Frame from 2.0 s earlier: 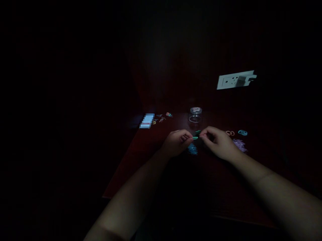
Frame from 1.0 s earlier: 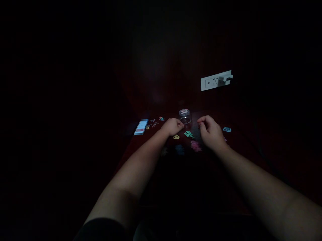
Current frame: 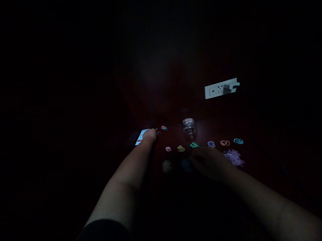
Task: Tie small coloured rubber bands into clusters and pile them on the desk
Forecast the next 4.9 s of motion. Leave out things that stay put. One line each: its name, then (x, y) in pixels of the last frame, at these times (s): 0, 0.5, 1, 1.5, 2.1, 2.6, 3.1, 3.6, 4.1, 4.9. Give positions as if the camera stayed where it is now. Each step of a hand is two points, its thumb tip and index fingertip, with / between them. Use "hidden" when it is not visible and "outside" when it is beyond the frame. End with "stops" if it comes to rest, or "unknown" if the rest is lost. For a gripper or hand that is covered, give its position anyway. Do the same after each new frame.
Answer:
thin pink rubber band bundle: hidden hidden hidden hidden hidden (159, 145) (183, 148) (186, 154) stops
left hand: (158, 135)/(156, 136) (155, 141)/(155, 141) (154, 142)/(154, 142) (154, 141)/(155, 140) (153, 140)/(154, 137) (159, 146)/(157, 146) (178, 146)/(178, 147) (185, 155)/(185, 155) (186, 156)/(186, 156) (185, 158)/(184, 157)
right hand: (192, 158)/(195, 163) (191, 157)/(195, 163) (191, 157)/(197, 162) (190, 157)/(198, 163) (190, 157)/(196, 163) (190, 158)/(196, 163) (190, 155)/(188, 152) (189, 155)/(190, 157) stops

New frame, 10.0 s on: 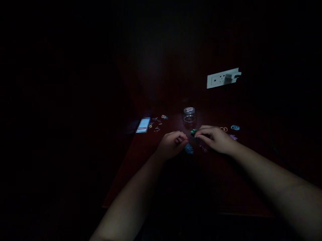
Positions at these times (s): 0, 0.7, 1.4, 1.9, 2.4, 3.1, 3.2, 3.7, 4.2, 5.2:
left hand: (187, 142)/(187, 141) (187, 142)/(187, 141) (186, 142)/(186, 141) (189, 144)/(190, 138) (188, 143)/(189, 139) (187, 143)/(188, 140) (188, 143)/(188, 140) (193, 144)/(193, 139) (192, 143)/(192, 138) (189, 141)/(189, 141)

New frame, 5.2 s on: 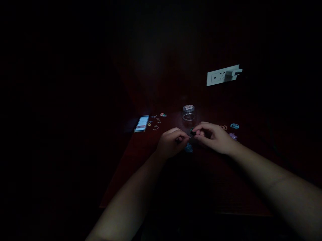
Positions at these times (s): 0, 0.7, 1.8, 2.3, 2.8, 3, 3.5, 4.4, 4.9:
thin pink rubber band bundle: (192, 137) (200, 134) (204, 139) hidden hidden hidden hidden hidden hidden
left hand: (188, 140)/(188, 139) (187, 140)/(187, 140) (169, 129)/(169, 129) (157, 132)/(160, 128) (156, 133)/(156, 129) (156, 132)/(159, 129) (158, 134)/(160, 129) (157, 132)/(157, 131) (156, 132)/(157, 133)
right hand: (196, 136)/(194, 135) (199, 134)/(201, 136) (206, 138)/(205, 139) (206, 129)/(202, 131) (204, 129)/(201, 131) (204, 129)/(200, 131) (203, 130)/(200, 132) (202, 129)/(199, 132) (205, 126)/(202, 128)

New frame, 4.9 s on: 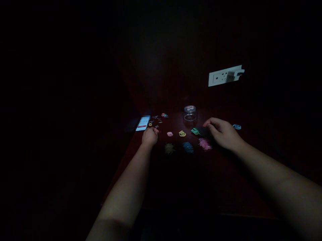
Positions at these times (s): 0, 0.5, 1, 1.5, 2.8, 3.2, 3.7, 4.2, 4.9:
thin pale rubber band bundle: (158, 131) (160, 132) (192, 136) (193, 138) stops
left hand: (157, 132)/(158, 133) (157, 131)/(158, 132) (189, 137)/(189, 138) (189, 137)/(189, 139) (190, 138)/(191, 139) (190, 138)/(190, 139) (190, 138)/(189, 140) (189, 140)/(189, 141) (189, 142)/(189, 143)
right hand: (207, 126)/(204, 128) (207, 126)/(203, 129) (194, 139)/(194, 139) (195, 140)/(196, 140) (196, 136)/(195, 140) (198, 137)/(197, 140) (198, 139)/(199, 142) (198, 140)/(199, 142) (196, 140)/(197, 144)

